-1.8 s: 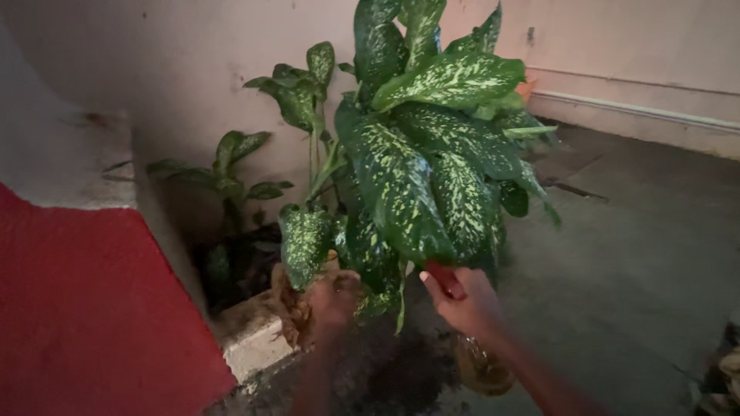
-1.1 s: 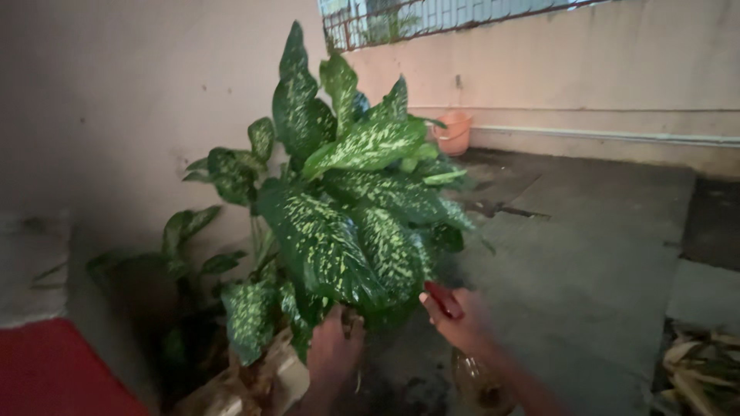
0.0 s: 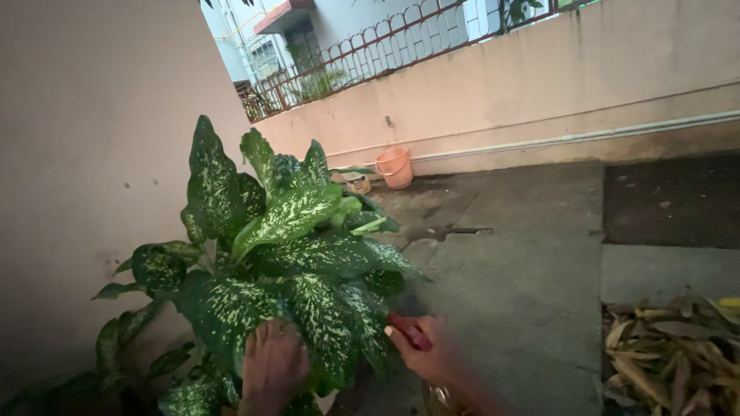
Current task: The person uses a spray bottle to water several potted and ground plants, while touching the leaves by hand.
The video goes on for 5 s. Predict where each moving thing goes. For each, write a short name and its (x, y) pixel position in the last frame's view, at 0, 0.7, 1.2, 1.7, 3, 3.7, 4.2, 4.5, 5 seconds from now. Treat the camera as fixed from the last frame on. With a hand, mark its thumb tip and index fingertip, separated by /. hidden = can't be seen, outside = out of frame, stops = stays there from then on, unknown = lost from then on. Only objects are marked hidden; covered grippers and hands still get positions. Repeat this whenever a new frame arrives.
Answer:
amber spray bottle with red nozzle: (437, 391) (449, 381) (453, 391) (449, 390) (399, 394) (377, 316) (334, 210) (311, 92) outside
left hand: (301, 349)/(292, 331) (310, 354)/(305, 337) (367, 358)/(366, 341) (355, 351)/(345, 332) (325, 329)/(317, 317) (267, 289)/(255, 280) (214, 204)/(200, 205) (191, 127)/(173, 128) (157, 37)/(140, 43)
right hand: (391, 331)/(409, 338) (403, 323)/(418, 337) (403, 342)/(423, 352) (396, 327)/(406, 330) (355, 343)/(385, 354) (332, 268)/(358, 281) (282, 166)/(300, 183) (253, 56)/(272, 72) outside

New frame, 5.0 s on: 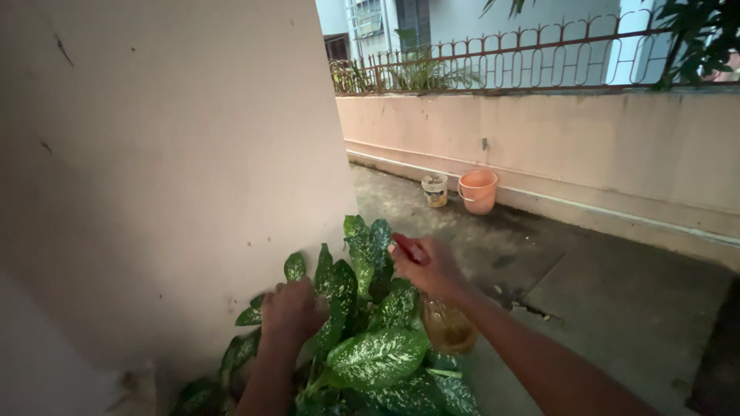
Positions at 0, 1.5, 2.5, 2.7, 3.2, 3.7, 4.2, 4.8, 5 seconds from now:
amber spray bottle with red nozzle: (443, 314) (468, 213) (475, 195) (483, 192) (510, 188) (491, 211) (493, 280) (488, 319) (486, 323)
left hand: (321, 302)/(306, 296) (387, 229)/(376, 234) (421, 230)/(414, 237) (429, 232)/(423, 240) (465, 232)/(462, 241) (462, 255)/(458, 264) (464, 314)/(456, 323) (466, 344)/(459, 358) (464, 343)/(459, 358)
right hand: (392, 252)/(404, 265) (424, 186)/(434, 193) (439, 189)/(447, 192) (448, 185)/(454, 190) (476, 181)/(488, 182) (466, 209)/(469, 212) (471, 275)/(471, 279) (472, 312)/(470, 314) (470, 313)/(471, 318)

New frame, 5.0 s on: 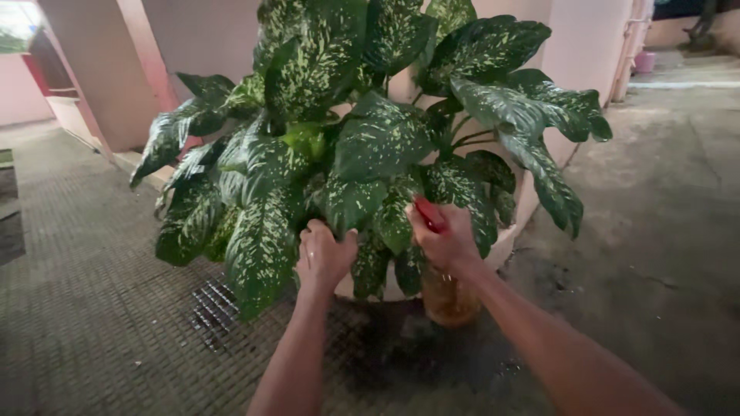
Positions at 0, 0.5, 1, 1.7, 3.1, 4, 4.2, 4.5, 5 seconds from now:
amber spray bottle with red nozzle: (446, 285) (471, 316) (506, 330) (504, 343) (502, 316) (519, 333) (512, 338) (490, 328) (526, 342)
left hand: (353, 232)/(319, 229) (378, 237)/(340, 238) (404, 269)/(389, 272) (409, 280)/(395, 271) (400, 274)/(389, 277) (406, 275)/(389, 272) (406, 276)/(390, 274) (401, 274)/(390, 277) (396, 279)/(383, 278)
right hand: (410, 207)/(417, 229) (419, 253)/(425, 265) (450, 278)/(458, 266) (446, 295)/(457, 297) (457, 254)/(470, 266) (460, 278)/(471, 282) (449, 284)/(463, 289) (432, 273)/(440, 286) (463, 283)/(460, 282)

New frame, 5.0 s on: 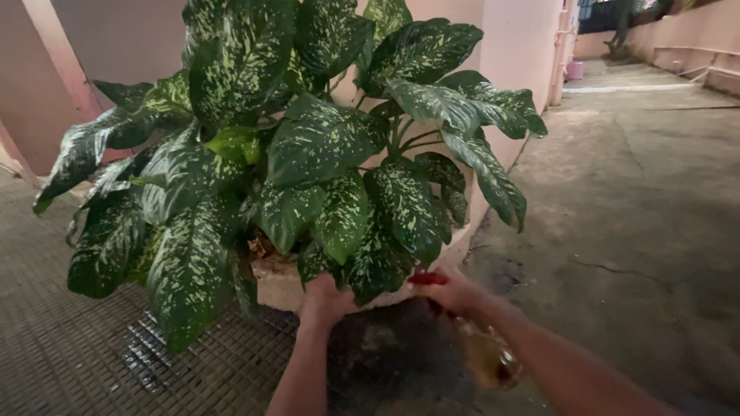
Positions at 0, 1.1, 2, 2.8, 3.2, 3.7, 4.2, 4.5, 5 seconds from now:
amber spray bottle with red nozzle: (480, 344) (473, 338) (359, 338) (382, 337) (377, 344) (365, 349) (376, 351) (369, 350) (310, 319)
left hand: (348, 290)/(335, 290) (342, 286)/(331, 284) (232, 301)/(219, 299) (240, 301)/(208, 289) (247, 313)/(200, 287) (237, 312)/(192, 292) (225, 319)/(216, 321) (237, 320)/(228, 315) (259, 322)/(253, 307)
right hand: (414, 289)/(412, 288) (410, 292)/(408, 282) (276, 309)/(299, 310) (299, 312)/(319, 315) (301, 315)/(326, 318) (288, 311)/(312, 315) (299, 318)/(320, 325) (299, 314)/(328, 315) (294, 325)/(325, 323)

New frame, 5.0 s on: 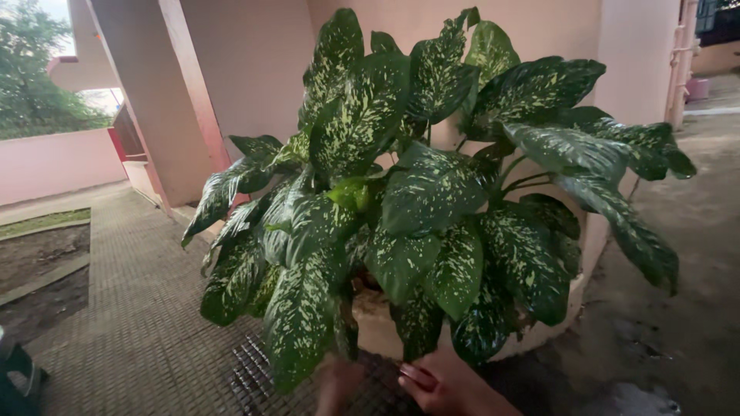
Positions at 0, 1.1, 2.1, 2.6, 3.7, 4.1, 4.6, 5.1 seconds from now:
amber spray bottle with red nozzle: (421, 379) outside (535, 382) (590, 404) (643, 409) (638, 400) (633, 392) (621, 383)
left hand: (358, 370)/(352, 352) (366, 346)/(357, 329) (380, 344)/(367, 322) (399, 330)/(380, 308) (469, 295)/(408, 298) (441, 269)/(421, 292) (444, 288)/(431, 283) (438, 297)/(418, 284)
right hand: (403, 384)/(436, 386) (414, 381)/(436, 387) (438, 362)/(459, 368) (477, 337)/(509, 350) (541, 302)/(594, 338) (547, 291)/(590, 332) (546, 282)/(582, 320) (550, 271)/(575, 312)

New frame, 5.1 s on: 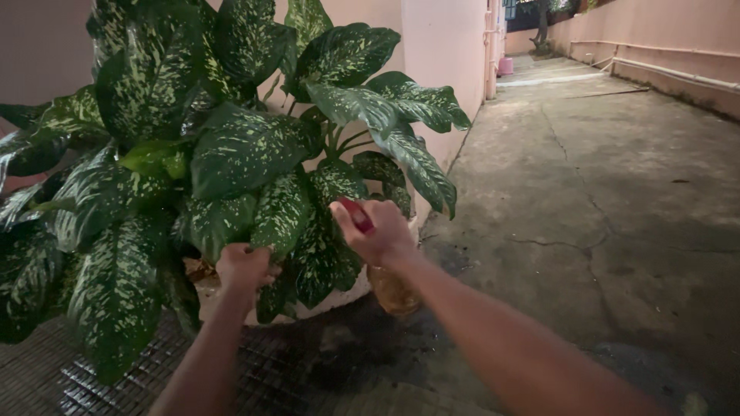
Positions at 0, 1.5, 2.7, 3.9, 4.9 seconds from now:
amber spray bottle with red nozzle: (388, 282) (335, 328) (296, 314) (304, 344) (270, 351)
left hand: (266, 251)/(249, 244) (197, 286)/(181, 288) (155, 331)/(43, 333) (158, 295)/(113, 280) (84, 283)/(97, 301)
right hand: (335, 207)/(360, 237) (240, 282)/(291, 290) (192, 353)/(224, 333) (209, 321)/(220, 323) (204, 266)/(211, 308)

